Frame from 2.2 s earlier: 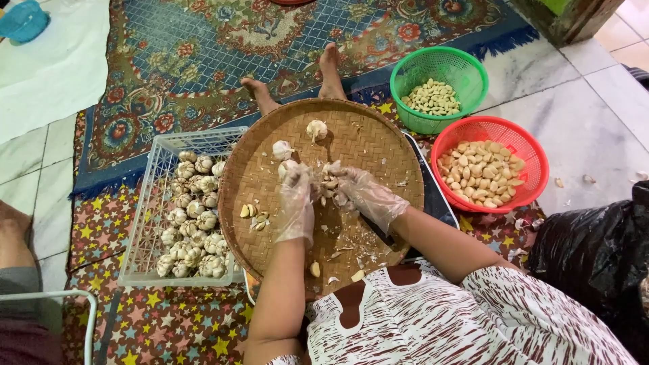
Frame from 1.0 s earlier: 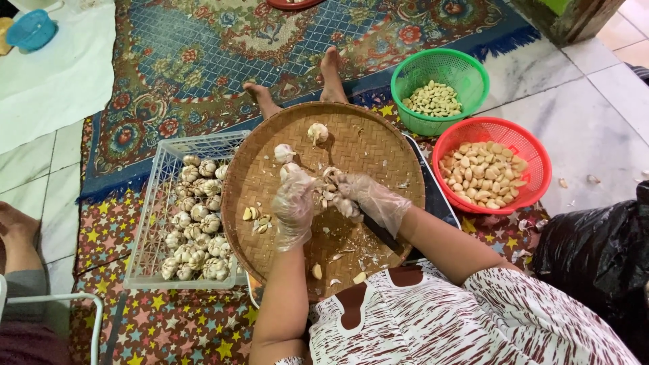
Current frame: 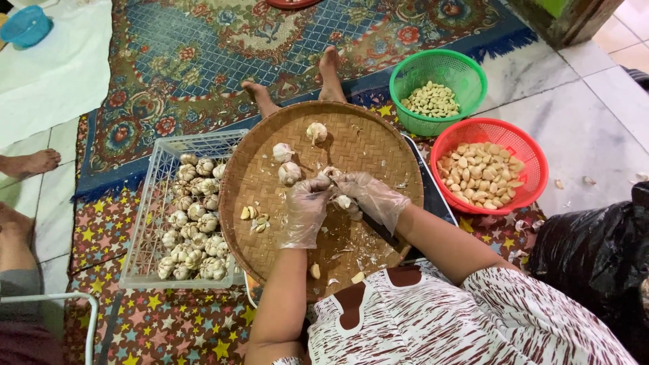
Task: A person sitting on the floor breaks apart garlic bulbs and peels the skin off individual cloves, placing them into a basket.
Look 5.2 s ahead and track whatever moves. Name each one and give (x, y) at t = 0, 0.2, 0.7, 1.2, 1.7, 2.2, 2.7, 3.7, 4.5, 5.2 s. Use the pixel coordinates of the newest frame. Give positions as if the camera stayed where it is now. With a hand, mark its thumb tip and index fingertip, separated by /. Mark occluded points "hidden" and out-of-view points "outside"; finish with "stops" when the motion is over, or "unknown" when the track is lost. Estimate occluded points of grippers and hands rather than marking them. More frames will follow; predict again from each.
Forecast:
left hand: (335, 189)/(328, 180) (334, 187)/(330, 179) (330, 186)/(327, 179) (327, 184)/(325, 177) (324, 183)/(322, 175) (324, 180)/(324, 171) (322, 183)/(320, 176) (325, 184)/(318, 168) (332, 189)/(323, 171) (329, 180)/(324, 167)

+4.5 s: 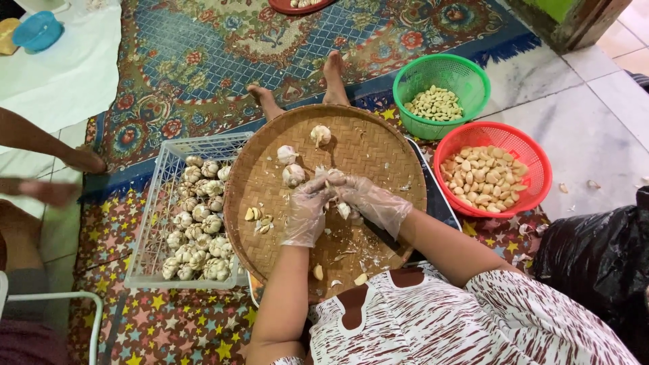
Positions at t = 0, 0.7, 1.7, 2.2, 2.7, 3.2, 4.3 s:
right hand: (342, 192)/(328, 183) (341, 192)/(327, 184) (343, 184)/(333, 175) (340, 189)/(328, 181) (348, 189)/(342, 177) (340, 199)/(334, 179) (341, 187)/(330, 180)

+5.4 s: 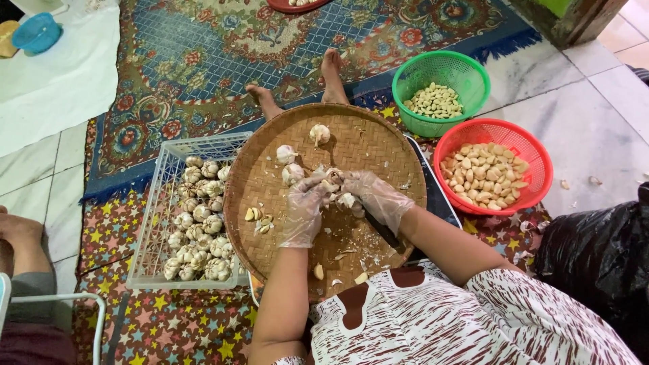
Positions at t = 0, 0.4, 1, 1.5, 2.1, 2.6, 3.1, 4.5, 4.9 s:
garlic clove: (330, 186) (330, 185) (331, 186) (331, 184) (333, 186) (332, 187) (331, 189) (329, 222) (351, 237)
left hand: (327, 186)/(324, 177) (326, 184)/(322, 177) (332, 188)/(324, 172) (322, 186)/(323, 177) (322, 195)/(318, 182) (331, 189)/(335, 178) (332, 192)/(327, 177) (332, 218)/(331, 212) (331, 204)/(327, 199)
right hand: (347, 184)/(337, 181) (343, 186)/(333, 180) (340, 193)/(331, 184) (345, 188)/(336, 183) (339, 197)/(331, 187) (339, 188)/(330, 183) (344, 200)/(331, 183) (345, 186)/(341, 179) (358, 174)/(354, 171)

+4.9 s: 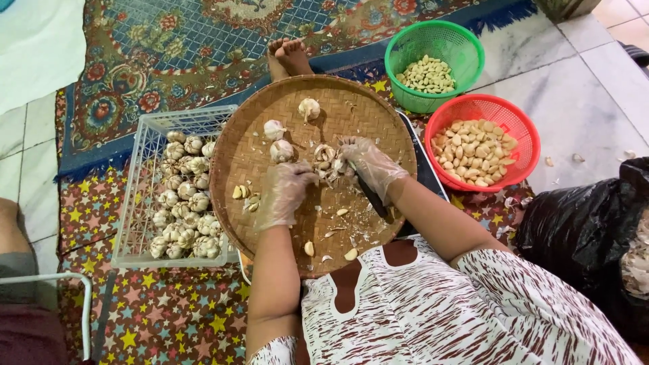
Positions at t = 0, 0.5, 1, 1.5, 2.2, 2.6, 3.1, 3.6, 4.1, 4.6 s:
black-handled knife: (369, 194) (368, 197) (364, 204) (365, 203) (365, 204) (365, 208) (364, 209) (364, 206) (365, 204) (364, 213)
left hand: (320, 179)/(317, 174) (319, 176)/(325, 175) (317, 169)/(312, 161) (303, 175)/(300, 171) (320, 168)/(319, 164) (314, 170)/(315, 165) (314, 163)/(312, 157) (323, 172)/(318, 156) (317, 170)/(313, 160) (315, 170)/(307, 154)
right hand: (347, 149)/(344, 146) (341, 154)/(336, 151) (331, 176)/(317, 158) (325, 172)/(317, 166) (326, 174)/(318, 167) (321, 173)/(315, 168) (325, 162)/(322, 161) (328, 170)/(322, 166) (332, 163)/(323, 159) (324, 182)/(313, 169)

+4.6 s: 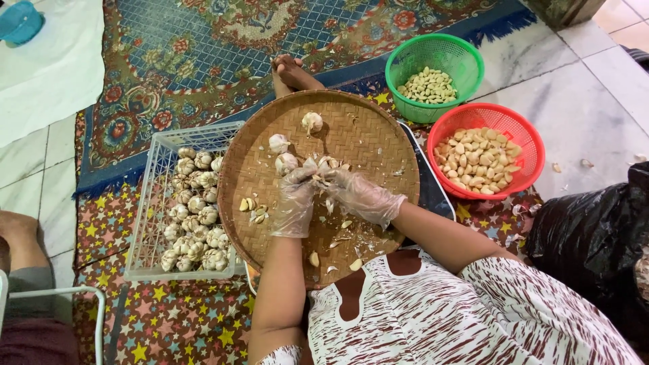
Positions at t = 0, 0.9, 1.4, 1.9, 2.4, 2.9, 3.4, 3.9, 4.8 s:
left hand: (321, 182)/(313, 166) (319, 177)/(314, 166) (321, 178)/(314, 163) (320, 174)/(316, 162) (321, 177)/(318, 167) (318, 176)/(318, 168) (318, 174)/(310, 168) (303, 177)/(294, 173) (320, 177)/(314, 168)
right hand: (330, 194)/(319, 181) (334, 183)/(322, 175) (335, 183)/(324, 178) (337, 176)/(329, 170) (336, 183)/(325, 166) (342, 183)/(331, 172) (338, 185)/(326, 171) (337, 184)/(327, 179) (335, 183)/(326, 172)

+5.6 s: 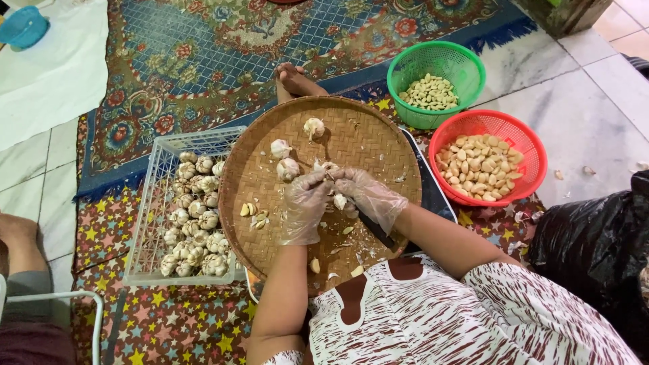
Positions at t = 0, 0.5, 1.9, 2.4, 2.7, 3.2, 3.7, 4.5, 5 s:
garlic clove: (329, 180) (317, 187) (319, 181) (320, 181) (325, 180) (321, 183) (324, 181) (331, 207) (335, 223)
left hand: (328, 182)/(320, 172) (318, 185)/(311, 177) (315, 182)/(313, 178) (321, 184)/(316, 169) (322, 184)/(321, 171) (324, 187)/(319, 174) (323, 182)/(319, 172) (326, 196)/(327, 190) (342, 203)/(339, 189)
right hand: (337, 179)/(330, 173) (337, 196)/(331, 185) (337, 190)/(326, 182) (345, 185)/(335, 171) (335, 194)/(327, 178) (335, 196)/(329, 184) (336, 193)/(327, 177) (353, 176)/(347, 154) (353, 170)/(352, 154)

